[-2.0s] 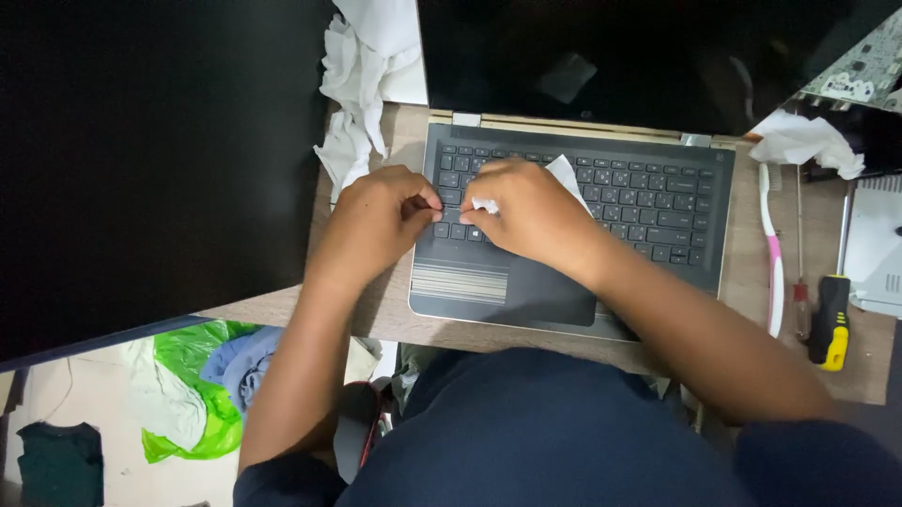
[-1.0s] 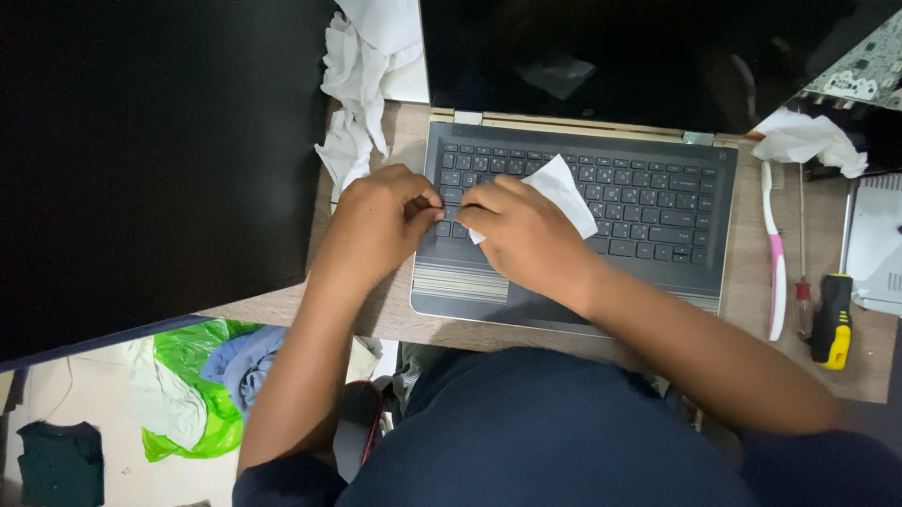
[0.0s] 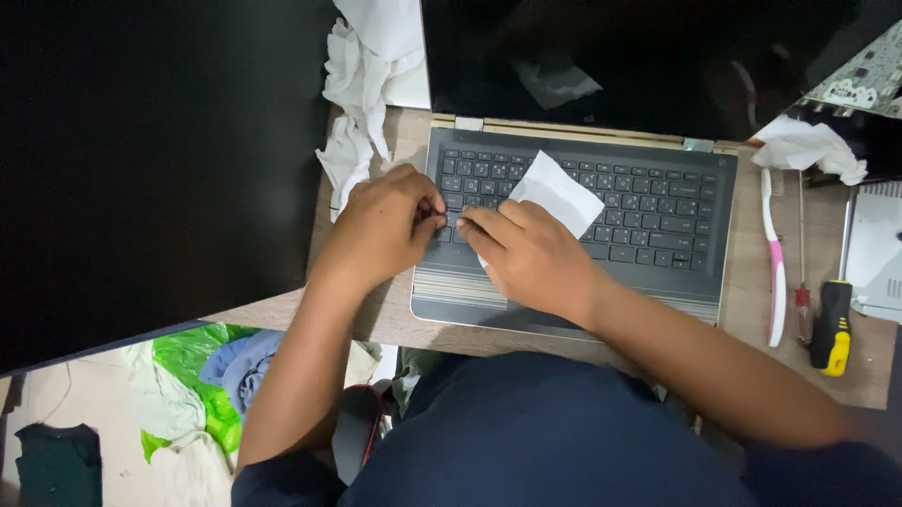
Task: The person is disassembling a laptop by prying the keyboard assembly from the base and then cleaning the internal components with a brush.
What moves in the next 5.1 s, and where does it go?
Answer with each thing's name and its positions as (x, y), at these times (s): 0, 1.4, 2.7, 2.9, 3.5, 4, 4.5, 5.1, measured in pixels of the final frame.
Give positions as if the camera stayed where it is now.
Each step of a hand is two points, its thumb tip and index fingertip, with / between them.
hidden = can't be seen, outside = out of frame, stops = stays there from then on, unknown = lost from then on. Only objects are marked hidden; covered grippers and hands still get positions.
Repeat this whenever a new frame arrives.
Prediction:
black keycap: (452, 218) (450, 215) (403, 205) (403, 208) (428, 208) (453, 216) stops
white folded tissue: (557, 194) (554, 172) (557, 181) (554, 180) (565, 159) (569, 171) (565, 173) (561, 177)
left hand: (432, 221)/(435, 208) (431, 211)/(432, 209) (379, 212)/(383, 217) (380, 214)/(385, 219) (410, 215)/(408, 221) (428, 213)/(437, 219) (434, 212)/(432, 207) (454, 258)/(448, 222)
right hand: (481, 239)/(465, 229) (468, 213)/(456, 209) (463, 218)/(463, 218) (461, 220)/(462, 213) (475, 197)/(463, 186) (469, 219)/(463, 215) (472, 220)/(468, 222) (468, 233)/(472, 232)

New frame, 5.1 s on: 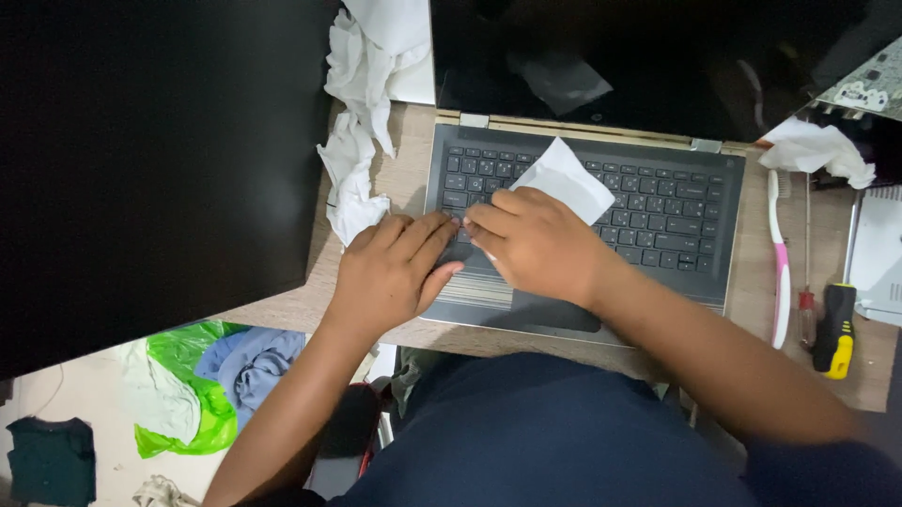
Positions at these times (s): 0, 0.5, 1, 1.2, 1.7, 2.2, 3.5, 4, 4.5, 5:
white folded tissue: (568, 179) (574, 181) (573, 181) (575, 179) (575, 171) (585, 175) (691, 207) (696, 215) (689, 192) (528, 162)
left hand: (458, 260)/(452, 223) (456, 264)/(453, 223) (459, 263)/(455, 223) (461, 267)/(457, 223) (458, 264)/(456, 224) (459, 264)/(455, 225) (497, 291)/(470, 220) (491, 283)/(468, 220) (493, 194)/(468, 147) (442, 99)/(411, 106)
right hand: (472, 235)/(476, 234) (480, 239)/(476, 229) (485, 236)/(476, 230) (486, 234)/(476, 230) (483, 228)/(476, 224) (485, 231)/(481, 224) (718, 207)/(694, 164) (727, 211)/(696, 185) (703, 199)/(689, 164) (483, 227)/(455, 202)

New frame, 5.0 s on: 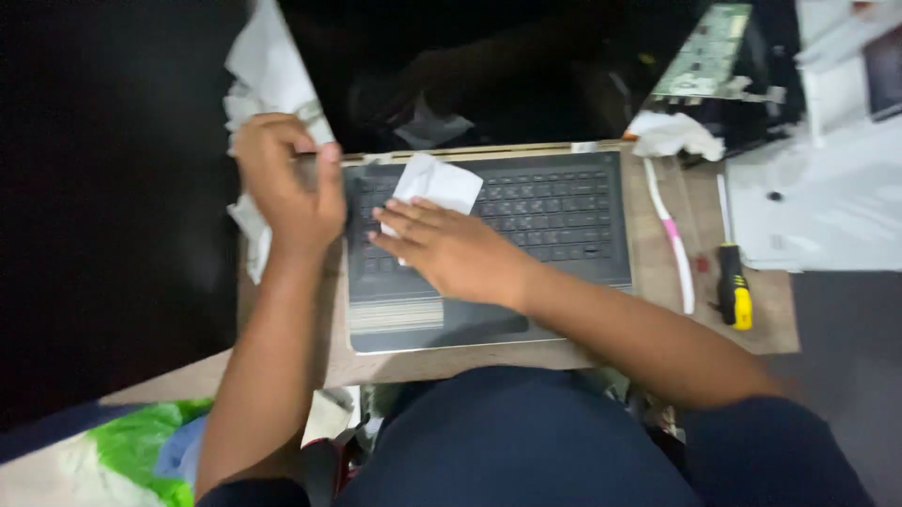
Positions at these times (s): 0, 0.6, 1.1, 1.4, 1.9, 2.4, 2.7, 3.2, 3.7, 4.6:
white folded tissue: (435, 187) (575, 184) (633, 185) (628, 182) (638, 173) (652, 171) (747, 232) (681, 336) (664, 297) (645, 243)
left hand: (331, 144)/(307, 155) (382, 161)/(361, 153) (407, 172)/(406, 169) (402, 172)/(395, 171) (398, 170)/(390, 183) (476, 194)/(468, 190) (590, 305)/(591, 283) (601, 201)/(621, 174) (605, 188)/(596, 155) (604, 187)/(598, 154)
right hand: (406, 253)/(375, 235) (548, 231)/(511, 214) (620, 181)/(615, 151) (617, 171)/(618, 146) (627, 160)/(628, 151) (633, 161)/(632, 153) (702, 210)/(695, 200) (647, 308)/(650, 289) (622, 263)/(635, 245) (624, 182)/(623, 160)

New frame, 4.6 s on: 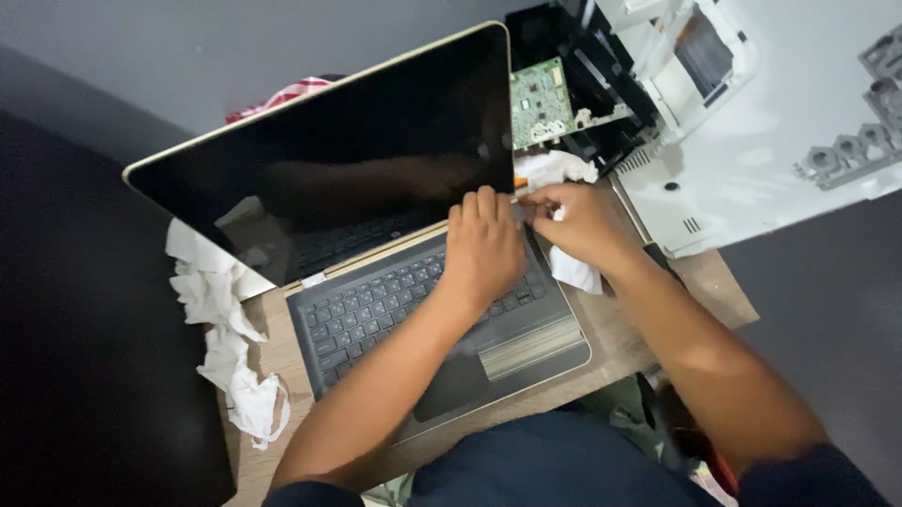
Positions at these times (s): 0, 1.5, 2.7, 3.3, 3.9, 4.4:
white folded tissue: (574, 268) (565, 240) (581, 233) (576, 225) (587, 222) (599, 231)
left hand: (517, 233)/(499, 209) (518, 220)/(501, 203) (520, 210)/(522, 197) (517, 225)/(517, 201) (526, 219)/(522, 193) (521, 217)/(523, 193)
right hand: (533, 223)/(526, 204) (541, 214)/(518, 200) (556, 215)/(548, 202) (546, 208)/(537, 195) (545, 209)/(538, 193) (540, 231)/(541, 215)

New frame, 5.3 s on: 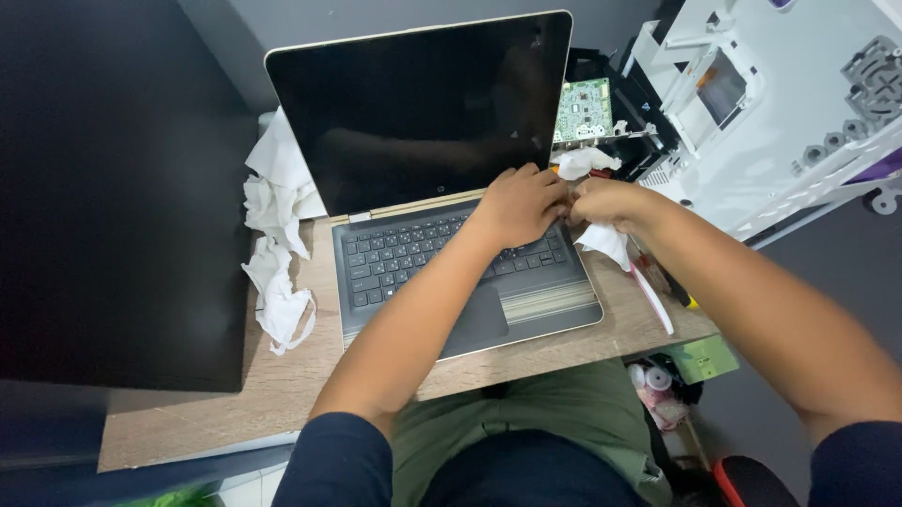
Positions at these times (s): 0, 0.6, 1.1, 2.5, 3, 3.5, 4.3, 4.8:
white folded tissue: (605, 242) (614, 241) (612, 250) hidden hidden hidden (601, 271) (611, 272)
left hand: (560, 208)/(561, 193) (564, 214)/(568, 192) (553, 210)/(565, 191) (549, 193)/(540, 176) (567, 204)/(555, 185) (567, 241)/(561, 204) (548, 226)/(564, 213) (560, 231)/(565, 219)

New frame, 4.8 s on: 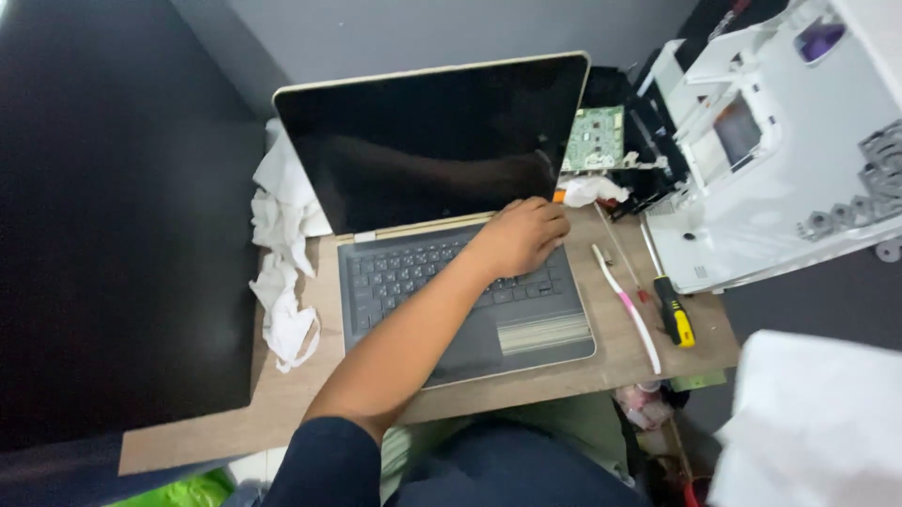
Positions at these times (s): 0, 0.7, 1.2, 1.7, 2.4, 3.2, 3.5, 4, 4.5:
white folded tissue: (605, 296) (623, 317) (600, 304) (604, 297) (601, 296) (612, 319) stops

